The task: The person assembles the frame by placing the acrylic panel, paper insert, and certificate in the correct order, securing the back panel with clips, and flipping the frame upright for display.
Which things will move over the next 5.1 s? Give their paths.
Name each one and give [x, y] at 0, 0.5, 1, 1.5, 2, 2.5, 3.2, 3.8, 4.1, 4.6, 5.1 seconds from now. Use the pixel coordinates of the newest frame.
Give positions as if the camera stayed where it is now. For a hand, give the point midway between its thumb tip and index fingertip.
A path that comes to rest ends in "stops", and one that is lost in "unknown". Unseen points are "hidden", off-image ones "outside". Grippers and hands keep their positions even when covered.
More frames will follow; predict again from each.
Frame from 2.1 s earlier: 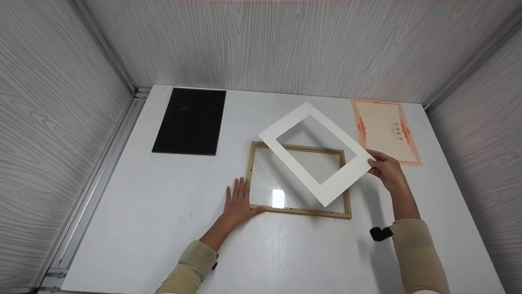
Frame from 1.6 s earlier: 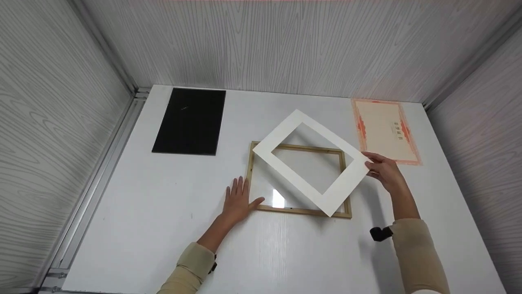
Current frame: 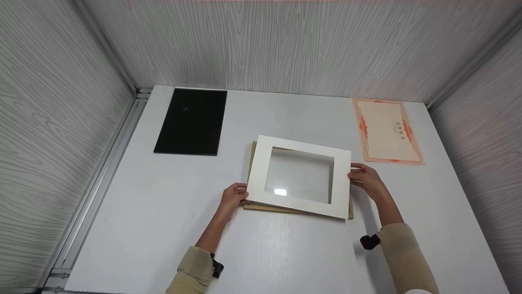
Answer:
right hand: [345, 165] [344, 166] [341, 166] [341, 165] [341, 167] [339, 167] [336, 167] [267, 171] [255, 174] stops

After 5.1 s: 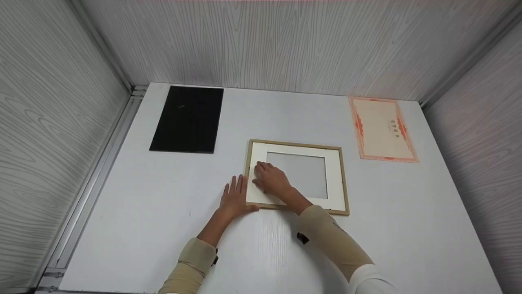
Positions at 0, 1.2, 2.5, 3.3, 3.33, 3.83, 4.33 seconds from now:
orange-bordered certificate: [383, 129] [383, 129] [383, 129] [382, 132] [383, 132] [382, 140] [382, 141]
right hand: [251, 169] [245, 171] [324, 141] [363, 157] [363, 158] [402, 166] [407, 172]

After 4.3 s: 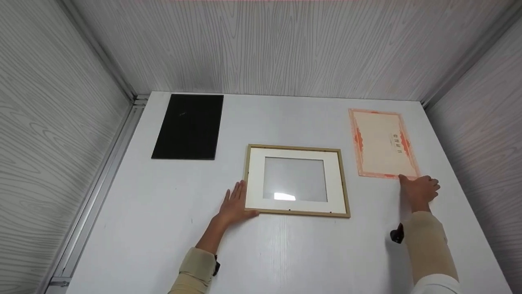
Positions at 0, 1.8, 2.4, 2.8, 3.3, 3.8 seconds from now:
orange-bordered certificate: [383, 144] hidden [373, 146] [375, 146] [369, 145] [350, 164]

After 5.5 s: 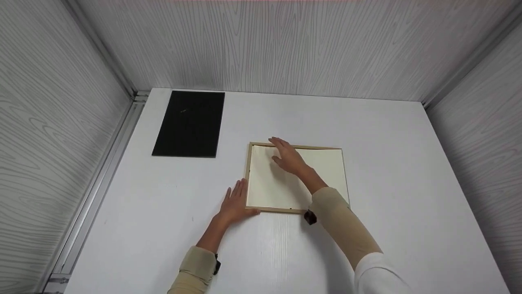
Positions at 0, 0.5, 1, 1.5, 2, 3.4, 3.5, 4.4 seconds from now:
right hand: [269, 144] [329, 163] [343, 184] [340, 186] [335, 194] unknown

